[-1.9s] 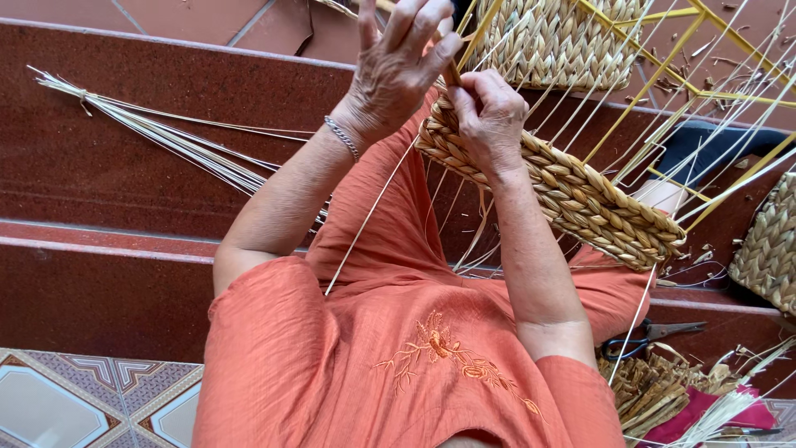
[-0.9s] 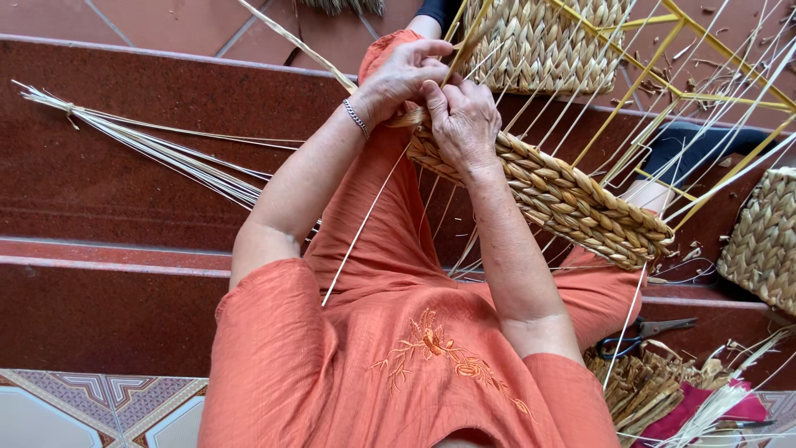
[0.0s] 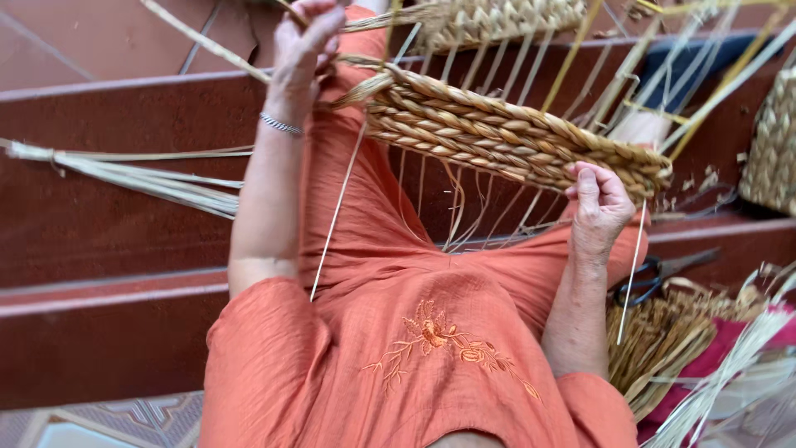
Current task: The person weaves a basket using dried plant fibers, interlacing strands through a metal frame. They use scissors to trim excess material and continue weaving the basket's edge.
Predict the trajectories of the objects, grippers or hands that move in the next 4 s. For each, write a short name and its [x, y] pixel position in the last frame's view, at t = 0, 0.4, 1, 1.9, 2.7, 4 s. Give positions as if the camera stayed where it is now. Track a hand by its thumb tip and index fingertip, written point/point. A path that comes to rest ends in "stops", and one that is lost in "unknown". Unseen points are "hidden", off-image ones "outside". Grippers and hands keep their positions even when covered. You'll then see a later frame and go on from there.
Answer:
partly woven basket on yellow metal frame: [510, 124] [456, 137] [434, 91] [446, 69] [536, 134] [562, 74]
thin pale reed strip: hidden hidden hidden [648, 325] [666, 292] [415, 143]
left hand: [330, 21]/[327, 13] outside/[244, 3] outside outside [460, 83]/[466, 75] [362, 91]/[367, 79]
right hand: [584, 168]/[581, 162] [593, 234]/[589, 230] [679, 350]/[682, 355] [618, 332]/[618, 332] [619, 318]/[622, 318] outside

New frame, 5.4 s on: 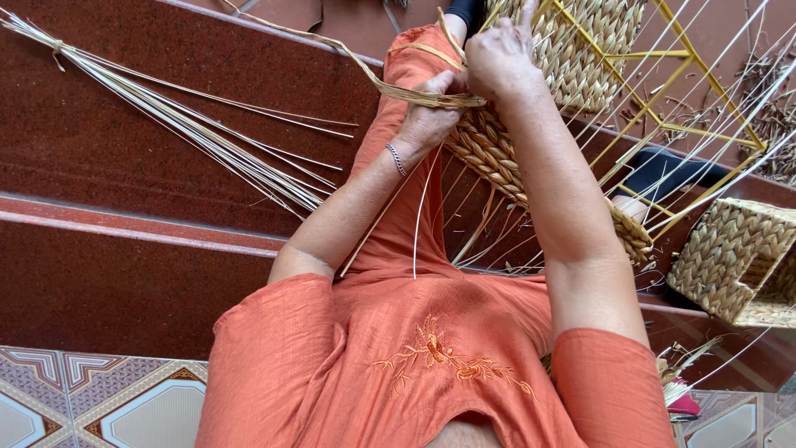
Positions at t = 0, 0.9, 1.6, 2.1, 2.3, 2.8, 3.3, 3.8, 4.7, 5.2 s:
partly woven basket on yellow metal frame: [560, 168] [554, 171] [555, 172] [550, 171] [553, 167] [554, 166] [545, 165] [553, 182] [565, 190] [563, 187]
thin pale reed strip: [430, 172] [411, 165] [407, 165] [401, 164] [398, 164] [399, 168] [394, 168] [397, 172] hidden hidden
left hand: [469, 96]/[465, 92] [456, 68]/[451, 59] [472, 63]/[476, 65] [448, 59]/[445, 69] [442, 59]/[440, 66] [469, 80]/[469, 61] [462, 80]/[463, 58] [500, 89]/[500, 78] [486, 78]/[485, 58] [490, 97]/[497, 89]
right hand: [462, 72]/[483, 61] [476, 56]/[479, 54] [506, 70]/[503, 57] [499, 81]/[505, 84] [499, 74]/[509, 76] [493, 93]/[514, 94] [546, 168]/[579, 182] [560, 291]/[563, 296] [516, 87]/[516, 76] [516, 86]/[522, 58]

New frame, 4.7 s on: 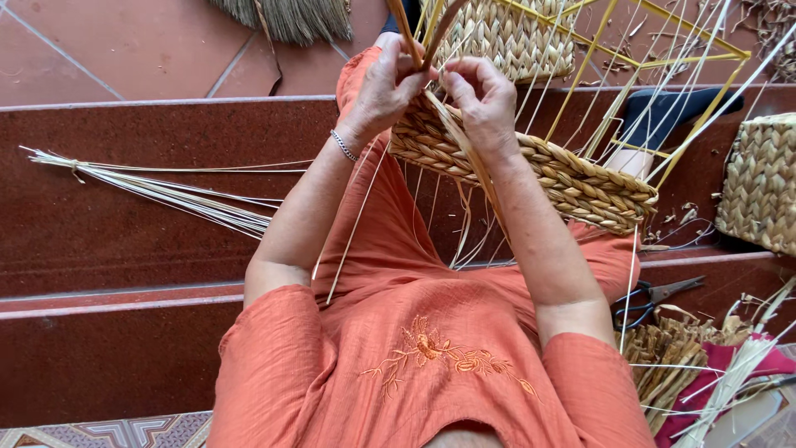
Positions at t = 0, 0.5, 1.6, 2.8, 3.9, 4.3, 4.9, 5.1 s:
left hand: [427, 76]/[419, 58] [438, 92]/[442, 82] [435, 70]/[437, 72] [445, 85]/[442, 77] [467, 132]/[452, 113] [464, 100]/[461, 95] [457, 88]/[467, 61] [461, 92]/[460, 100]
right hand: [448, 77]/[445, 66] [446, 75]/[440, 49] [462, 140]/[477, 129] [467, 101]/[487, 104] [505, 101]/[511, 112] [486, 120]/[505, 115] [476, 145]/[496, 139] [492, 139]/[501, 137]

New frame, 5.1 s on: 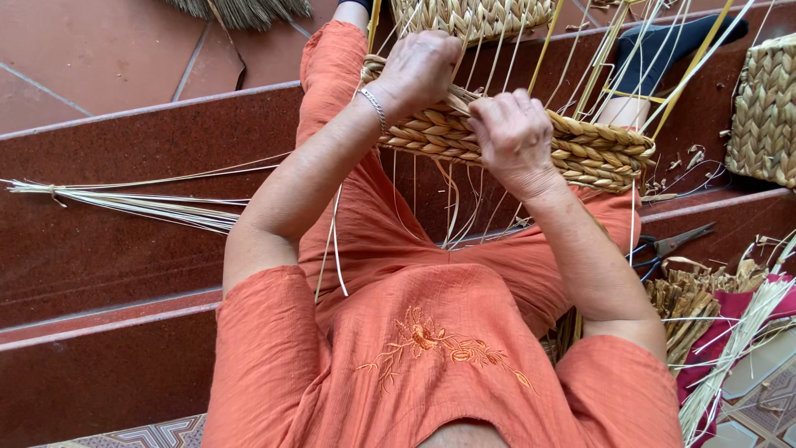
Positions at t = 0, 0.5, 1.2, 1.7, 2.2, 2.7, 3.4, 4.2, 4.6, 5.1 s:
partly woven basket on yellow metal frame: [516, 124] [511, 126] [507, 128] [504, 127] [504, 130] [501, 129] [492, 133] [486, 116] [487, 123] [492, 124]
left hand: [438, 59]/[439, 67] [453, 113]/[447, 92] [450, 71]/[444, 57] [450, 69]/[450, 77] [459, 115]/[453, 98] [454, 104]/[457, 94] [442, 65]/[447, 50] [439, 52]/[442, 51] [444, 61]/[447, 59] [447, 59]/[450, 56]
right hand: [473, 110]/[482, 105] [501, 67]/[520, 69] [481, 93]/[499, 91] [478, 131]/[497, 127] [502, 72]/[501, 76] [481, 95]/[501, 96] [625, 195]/[617, 202] [594, 293]/[595, 292] [595, 295]/[598, 294] [585, 299]/[585, 299]

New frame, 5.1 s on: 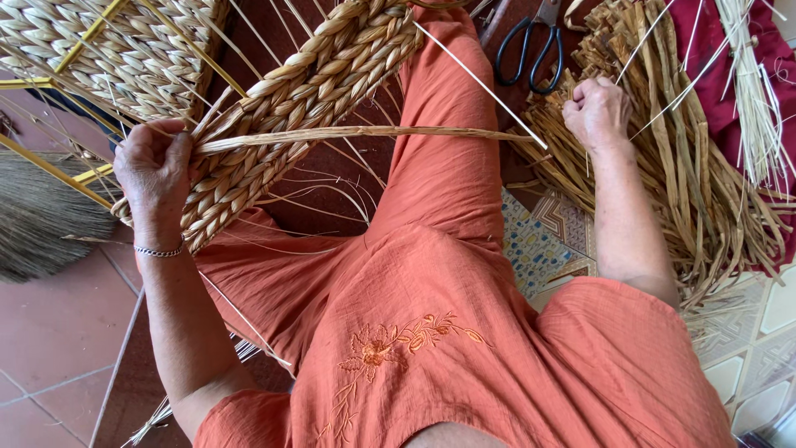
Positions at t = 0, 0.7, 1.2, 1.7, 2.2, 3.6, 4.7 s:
partly woven basket on yellow metal frame: [286, 115] [284, 127] [282, 119] [283, 122] [266, 127] [283, 127] [276, 126]
thin pale reed strip: [622, 72] [480, 65] [354, 89] [358, 84] hidden hidden hidden
left hand: [185, 135]/[184, 130] [205, 146]/[194, 137] [217, 160]/[206, 165] [216, 136]/[175, 110] [216, 139]/[217, 119] [218, 113]/[187, 92] [267, 135]/[251, 131]
right hand: [575, 103]/[573, 104] [349, 65]/[343, 56] [226, 134]/[233, 130] [251, 141]/[250, 131] [222, 94]/[233, 91] [306, 94]/[316, 65] [260, 77]/[261, 70]

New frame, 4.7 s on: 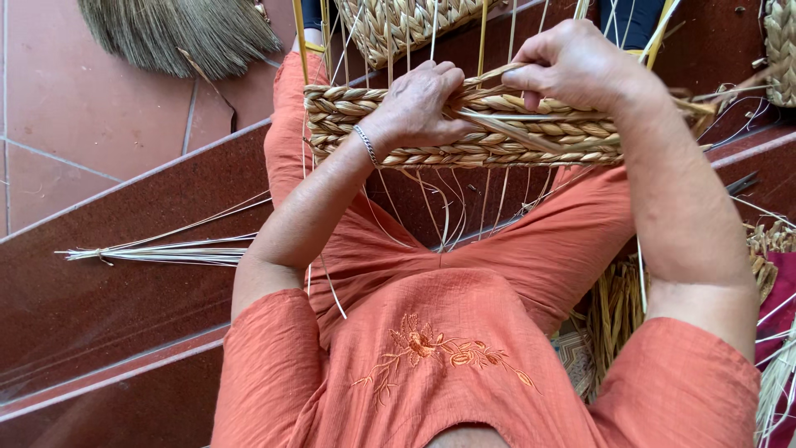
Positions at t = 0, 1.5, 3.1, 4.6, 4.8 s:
left hand: [462, 114]/[449, 100] [448, 82]/[459, 81] [446, 70]/[441, 58] [479, 79]/[458, 92] [477, 60]/[465, 62]
right hand: [515, 75]/[516, 70] [514, 133]/[523, 127] outside/[512, 1] [513, 60]/[506, 66] [537, 65]/[526, 70]

